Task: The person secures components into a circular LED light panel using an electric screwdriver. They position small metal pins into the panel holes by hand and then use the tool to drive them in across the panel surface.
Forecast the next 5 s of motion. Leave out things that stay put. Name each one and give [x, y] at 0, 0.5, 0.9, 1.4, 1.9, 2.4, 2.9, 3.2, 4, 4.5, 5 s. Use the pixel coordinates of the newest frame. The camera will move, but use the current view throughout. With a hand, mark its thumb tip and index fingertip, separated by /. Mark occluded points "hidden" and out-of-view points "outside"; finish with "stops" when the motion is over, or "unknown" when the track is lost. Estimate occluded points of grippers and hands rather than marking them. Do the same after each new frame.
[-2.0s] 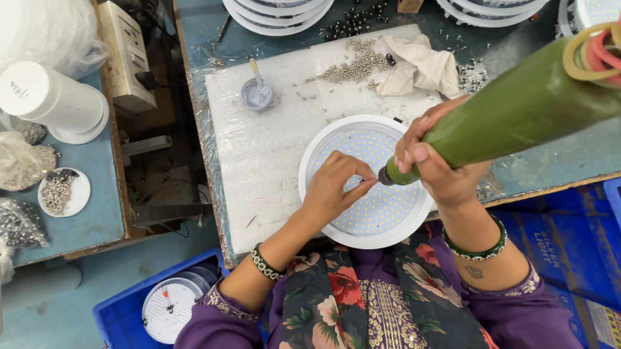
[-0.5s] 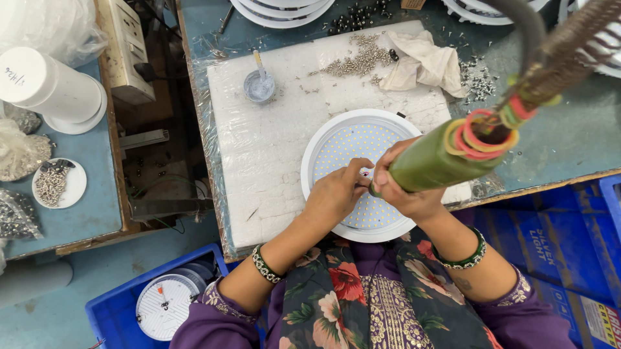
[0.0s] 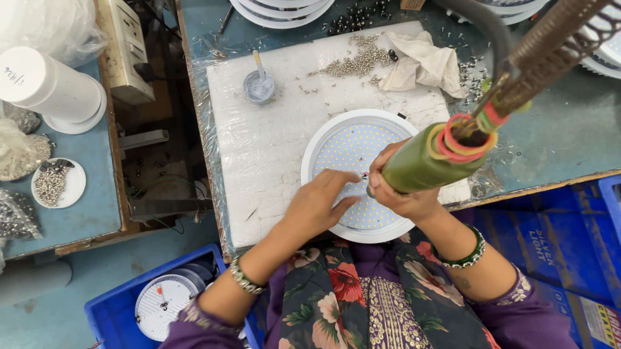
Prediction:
green electric screwdriver: [430, 160] [527, 100] [501, 109] [514, 122] [534, 142] [523, 160] [498, 187] [480, 198] [452, 179] [430, 181] [430, 178]
round white LED light panel: [367, 175] [367, 175] [367, 175] [367, 175] [367, 175] [367, 175] [367, 175] [367, 175] [374, 160] [369, 154] [369, 154]
small silver screw: hidden hidden hidden [377, 186] [383, 194] [384, 200] hidden hidden hidden hidden hidden
left hand: [356, 201]/[355, 181] [316, 120]/[315, 110] [332, 110]/[328, 108] [371, 187]/[375, 183] [377, 191]/[381, 187] [380, 196]/[378, 181] [382, 210]/[386, 177] [383, 214]/[393, 183] [340, 217]/[353, 208] stops
right hand: [368, 177]/[381, 159] [447, 126]/[458, 118] [422, 133]/[431, 130] [420, 148]/[436, 131] [433, 162]/[448, 147] [430, 175]/[444, 159] [418, 191]/[435, 176] [412, 201]/[425, 186] [387, 195]/[399, 175] [374, 193]/[383, 174] [370, 192]/[380, 171]

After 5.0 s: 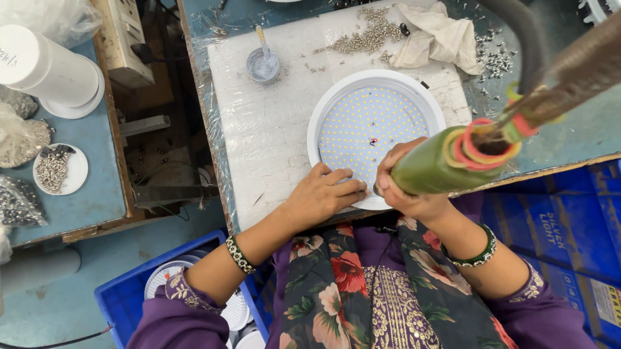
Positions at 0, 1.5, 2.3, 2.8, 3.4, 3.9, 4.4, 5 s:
green electric screwdriver: [442, 163] [508, 56] [454, 88] [405, 109] [374, 95] [364, 100] [344, 101] [358, 99]
left hand: [350, 202]/[363, 194] [344, 155]/[344, 146] [356, 155]/[357, 147] [338, 157]/[334, 128] [318, 152]/[318, 130] [319, 154]/[317, 131] [311, 147]/[304, 126] [317, 137]/[315, 133]
right hand: [378, 179]/[390, 157] [404, 105]/[413, 89] [381, 128]/[392, 105] [347, 138]/[361, 110] [322, 120]/[332, 110] [316, 124]/[323, 119] [296, 123]/[305, 108] [301, 124]/[307, 110]

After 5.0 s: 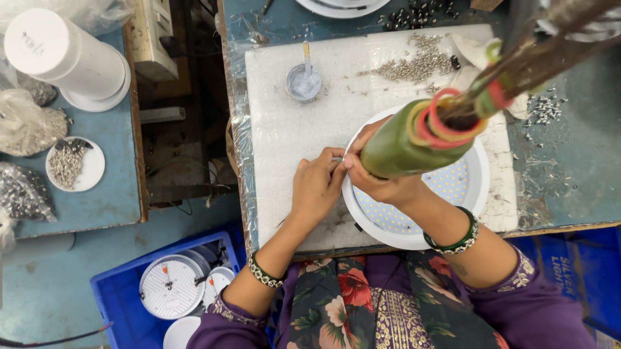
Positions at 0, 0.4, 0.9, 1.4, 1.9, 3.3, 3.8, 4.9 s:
green electric screwdriver: [412, 141] [536, 123] outside outside outside [609, 126] [568, 118] [541, 123]
left hand: [348, 161]/[345, 156] [348, 165]/[344, 160] [353, 180]/[346, 159] [347, 174]/[342, 154] [370, 140]/[370, 117] [392, 174]/[390, 168] [393, 173]/[391, 167] [388, 174]/[389, 170]
right hand: [346, 156]/[357, 144] [432, 141]/[454, 134] [518, 147]/[539, 137] [530, 159]/[541, 156] [545, 164]/[561, 154] [495, 148]/[513, 136] [465, 136]/[482, 127] [448, 135]/[464, 126]

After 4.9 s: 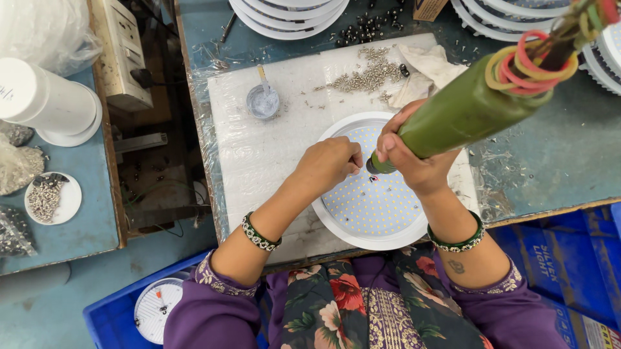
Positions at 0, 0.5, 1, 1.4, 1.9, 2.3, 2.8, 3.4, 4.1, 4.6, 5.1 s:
green electric screwdriver: [461, 110] [447, 108] [445, 106] [451, 109] [452, 117] [452, 117] [455, 120] [456, 108] [449, 114] [448, 113] [508, 112]
left hand: [355, 171]/[355, 167] [356, 172]/[355, 167] [357, 172]/[358, 164] [359, 170]/[359, 161] [359, 172]/[359, 163] [358, 172]/[359, 163] [357, 172]/[359, 164] [358, 170]/[360, 163] [360, 172]/[360, 164] [359, 171]/[359, 163] [324, 126]/[321, 118]
right hand: [383, 129]/[398, 118] [374, 125]/[390, 108] [372, 128]/[388, 111] [375, 130]/[390, 116] [378, 133]/[394, 119] [376, 134]/[394, 120] [378, 135]/[395, 122] [376, 132]/[390, 124] [370, 133]/[384, 121] [367, 137]/[381, 125] [436, 121]/[456, 112]

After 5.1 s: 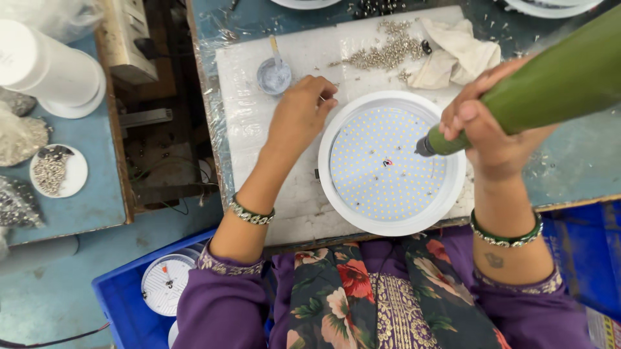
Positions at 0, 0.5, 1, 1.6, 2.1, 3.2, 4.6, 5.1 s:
green electric screwdriver: [548, 87] [564, 104] [540, 76] [500, 95] [489, 100] [473, 98] [439, 53] [450, 63]
small silver screw: hidden hidden [354, 133] [365, 148] [364, 149] [356, 145] [344, 130] [349, 135]
left hand: [333, 102]/[329, 93] [352, 82]/[347, 70] [351, 133]/[348, 129] [359, 150]/[355, 129] [357, 149]/[351, 128] [352, 147]/[345, 125] [342, 135]/[335, 109] [350, 145]/[346, 130]
right hand: [462, 97]/[485, 87] [474, 118]/[498, 103] [456, 98]/[475, 81] [418, 112]/[443, 85] [418, 114]/[442, 91] [399, 106]/[424, 90] [360, 73]/[377, 62] [372, 80]/[392, 68]

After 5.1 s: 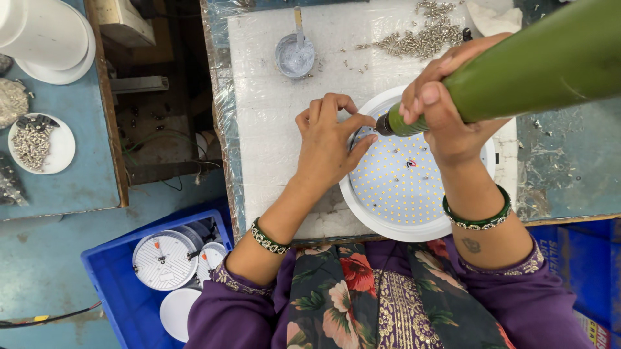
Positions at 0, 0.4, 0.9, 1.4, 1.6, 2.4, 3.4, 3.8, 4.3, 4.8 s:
green electric screwdriver: [529, 70] [528, 78] [525, 78] [509, 80] [506, 84] [476, 73] [533, 73] outside outside outside
left hand: [374, 141]/[372, 125] [373, 140]/[370, 131] [373, 140]/[370, 132] [366, 136]/[368, 130] [366, 134]/[370, 128] [362, 132]/[364, 100] [373, 138]/[377, 130] [382, 122]/[386, 117] [528, 117]/[530, 113] [541, 120]/[538, 115]
right hand: [428, 78]/[452, 67] [432, 86]/[456, 74] [428, 87]/[452, 75] [413, 87]/[436, 75] [410, 83]/[429, 73] [398, 75]/[415, 66] [445, 76]/[466, 63] outside outside outside

